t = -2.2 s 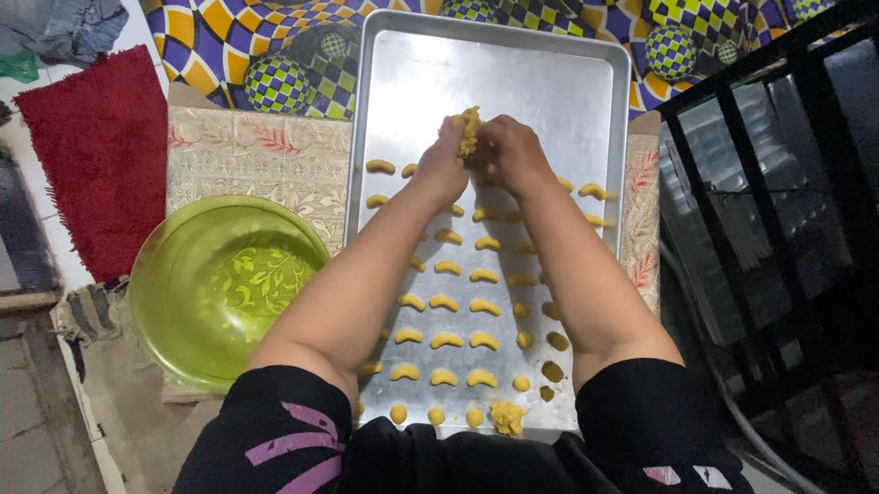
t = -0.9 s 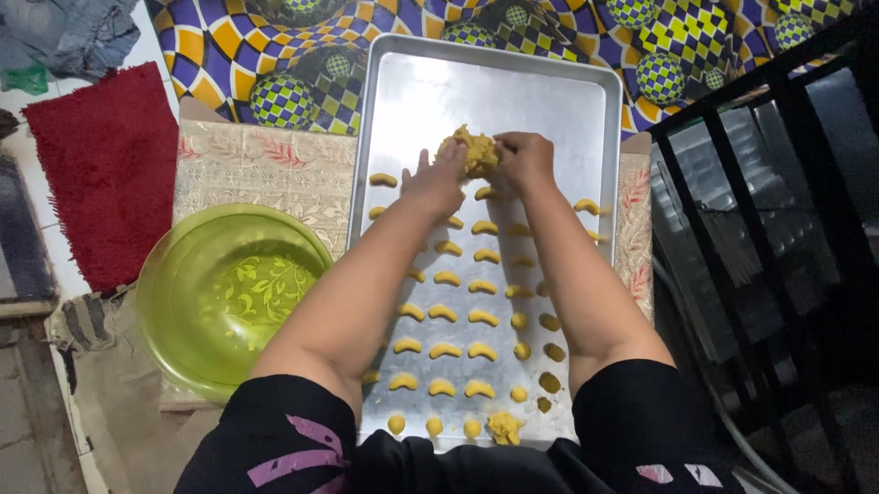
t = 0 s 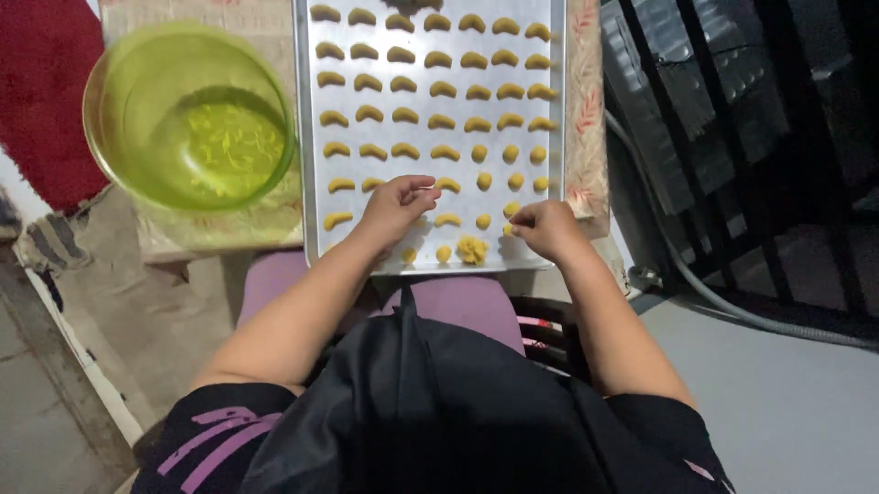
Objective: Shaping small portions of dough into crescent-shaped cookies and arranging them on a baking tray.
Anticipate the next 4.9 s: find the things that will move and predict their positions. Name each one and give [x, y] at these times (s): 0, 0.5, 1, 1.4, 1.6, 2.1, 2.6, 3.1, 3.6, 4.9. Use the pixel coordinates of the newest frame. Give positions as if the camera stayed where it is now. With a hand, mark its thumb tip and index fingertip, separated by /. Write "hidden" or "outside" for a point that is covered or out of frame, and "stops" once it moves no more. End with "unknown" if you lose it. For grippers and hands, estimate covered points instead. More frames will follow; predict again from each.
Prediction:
small rough clump of yellow dough: [471, 250] [467, 251] [468, 252] [479, 255] [483, 257] [474, 263] [478, 272] stops
small yellow dough ball: hidden hidden hidden hidden hidden hidden [493, 230] [457, 232] hidden hidden
left hand: [431, 199]/[432, 180] [450, 230]/[450, 210] [451, 230]/[454, 214] [450, 228]/[452, 211] [460, 217]/[461, 200] [458, 220]/[459, 204] [456, 213]/[456, 198] [463, 184]/[501, 192] [442, 178]/[507, 203] [397, 177]/[478, 167]
right hand: [513, 227]/[513, 222] [470, 256]/[474, 241] [465, 250]/[473, 232] [486, 247]/[485, 236] [487, 255]/[492, 242] [482, 248]/[477, 241] [486, 239]/[480, 228] [459, 239]/[462, 226] [451, 214]/[456, 161] [436, 251]/[469, 166]

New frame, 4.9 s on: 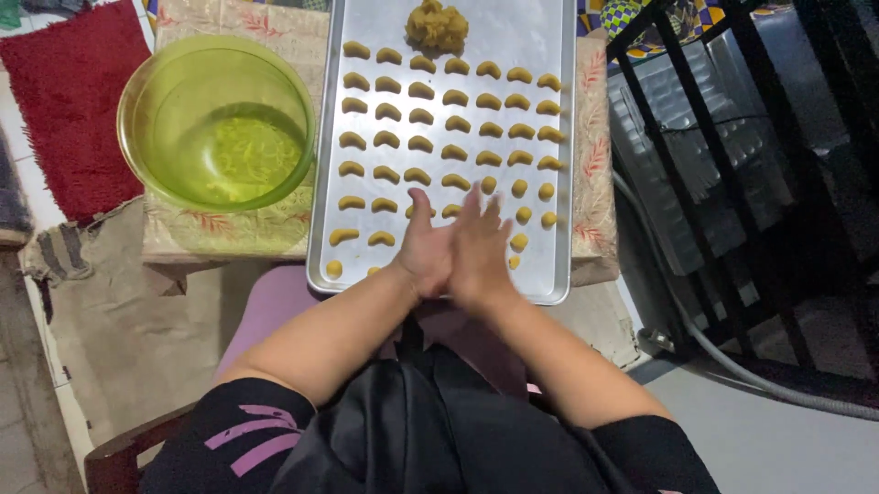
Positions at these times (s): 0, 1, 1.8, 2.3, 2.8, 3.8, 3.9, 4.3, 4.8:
left hand: [407, 189]/[487, 187] [407, 282]/[433, 194] [406, 332]/[440, 209] [419, 189]/[494, 200] [409, 188]/[504, 212] [409, 192]/[497, 201] [406, 191]/[498, 202] [406, 187]/[498, 199] [400, 189]/[482, 197]
right hand: [439, 275]/[479, 189] [427, 272]/[457, 194] [427, 285]/[459, 191] [418, 288]/[451, 200] [457, 230]/[493, 162] [414, 308]/[434, 209] [461, 255]/[467, 181] [450, 254]/[463, 182] [449, 235]/[487, 167]

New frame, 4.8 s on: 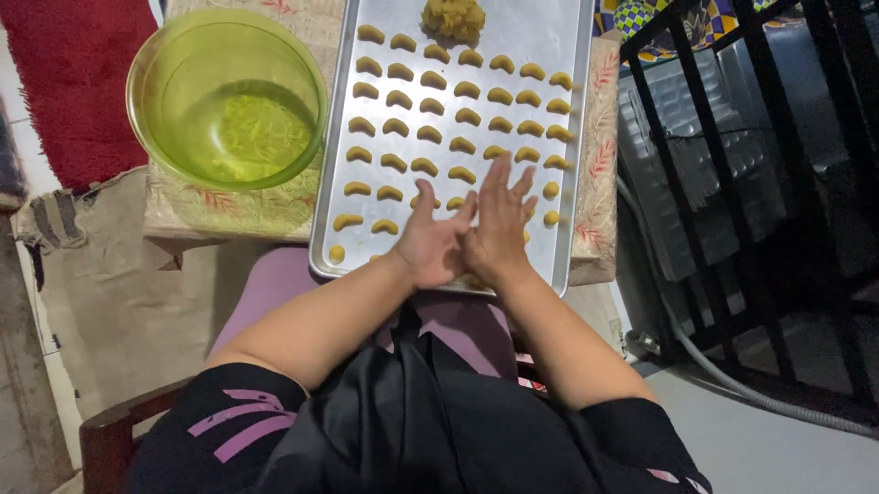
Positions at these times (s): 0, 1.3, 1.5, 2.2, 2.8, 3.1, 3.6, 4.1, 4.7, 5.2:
left hand: [408, 175]/[488, 189] [442, 191]/[515, 222] [422, 170]/[492, 192] [424, 169]/[482, 193] [418, 172]/[503, 207] [428, 165]/[514, 203] [441, 181]/[523, 213] [485, 183]/[551, 218] [474, 158]/[515, 194] [456, 180]/[476, 205]
right hand: [454, 225]/[496, 160] [465, 236]/[483, 172] [424, 274]/[451, 197] [403, 277]/[434, 191] [448, 236]/[465, 185] [425, 273]/[454, 185] [465, 230]/[505, 170] [465, 246]/[502, 184] [494, 235]/[509, 206] [531, 239]/[537, 242]

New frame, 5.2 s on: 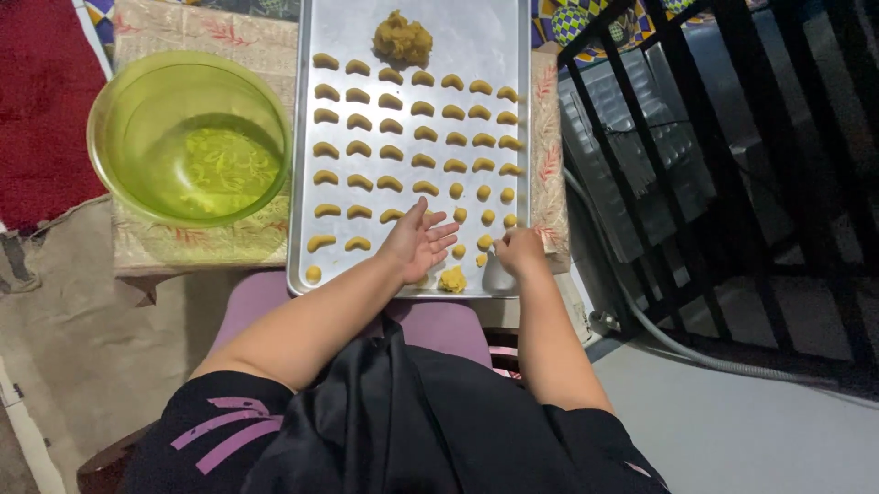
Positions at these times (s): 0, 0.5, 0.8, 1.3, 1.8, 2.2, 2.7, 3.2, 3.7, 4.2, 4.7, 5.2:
small yellow dough ball: hidden hidden hidden hidden hidden hidden hidden hidden [435, 253] [439, 282] hidden hidden
left hand: [423, 196]/[443, 216] [427, 193]/[442, 203] [451, 202]/[457, 203] [453, 197]/[460, 200] [468, 193]/[473, 199] [459, 208]/[463, 210] [461, 227]/[458, 221] [459, 229]/[453, 218] [435, 203]/[453, 210] [415, 209]/[477, 248] [406, 208]/[474, 215] [385, 194]/[475, 204]
right hand: [496, 241]/[501, 243] [506, 248]/[500, 247] [471, 267]/[473, 247] [456, 257]/[460, 246] [444, 294]/[465, 282] [457, 282]/[460, 278] [461, 278]/[457, 270] [456, 265]/[449, 263] [440, 246]/[431, 236] [454, 265]/[445, 197] [410, 327]/[444, 227] [446, 211]/[465, 175]

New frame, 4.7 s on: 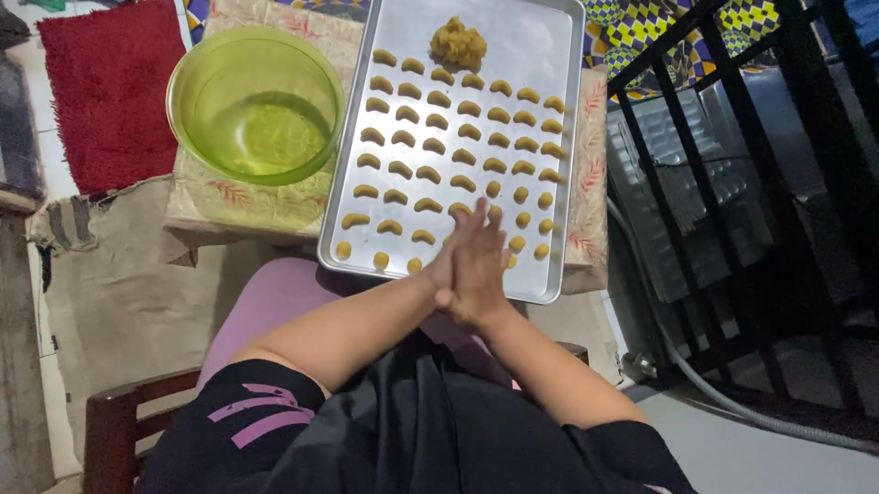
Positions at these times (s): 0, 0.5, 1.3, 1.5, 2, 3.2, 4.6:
left hand: [440, 194]/[508, 211] [422, 176]/[510, 197] [439, 190]/[512, 225] [441, 194]/[486, 203] [442, 172]/[514, 199] [453, 177]/[526, 215] [459, 181]/[528, 214]
right hand: [430, 310]/[475, 214] [480, 201]/[502, 173] [458, 229]/[494, 172] [409, 309]/[441, 208] [481, 217]/[518, 171] [448, 242]/[476, 185] [480, 238]/[512, 168]

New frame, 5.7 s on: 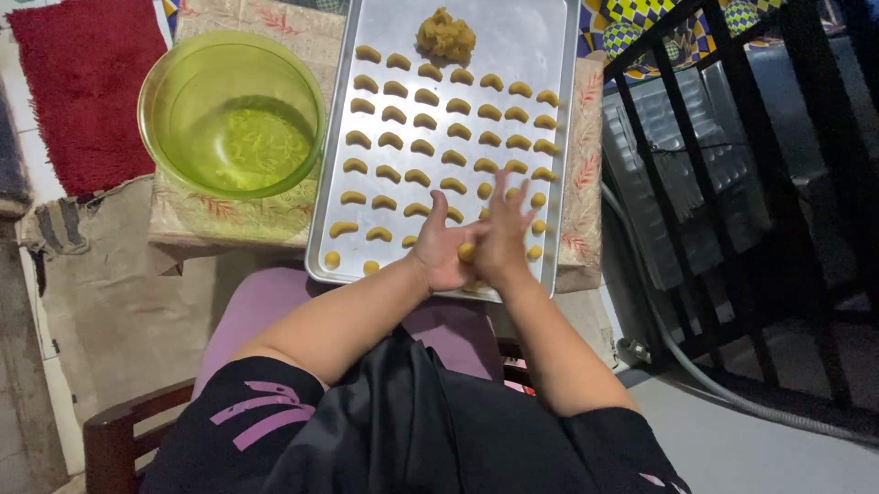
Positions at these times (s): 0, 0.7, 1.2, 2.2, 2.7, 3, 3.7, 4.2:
small yellow dough ball: [467, 251] [482, 238] [495, 242] [521, 251] [521, 251] [521, 251] [515, 237] hidden
left hand: [423, 188]/[511, 213] [432, 185]/[504, 212] [474, 235]/[475, 229] [464, 296]/[462, 293] [459, 280]/[454, 278] [451, 263]/[445, 261] [446, 266]/[446, 249] [438, 243]/[447, 232]
right hand: [463, 235]/[505, 173] [461, 239]/[482, 199] [523, 265]/[522, 257] [556, 238]/[558, 238] [542, 236]/[544, 237] [534, 223]/[543, 220] [517, 262]/[519, 254] [512, 256]/[512, 240]

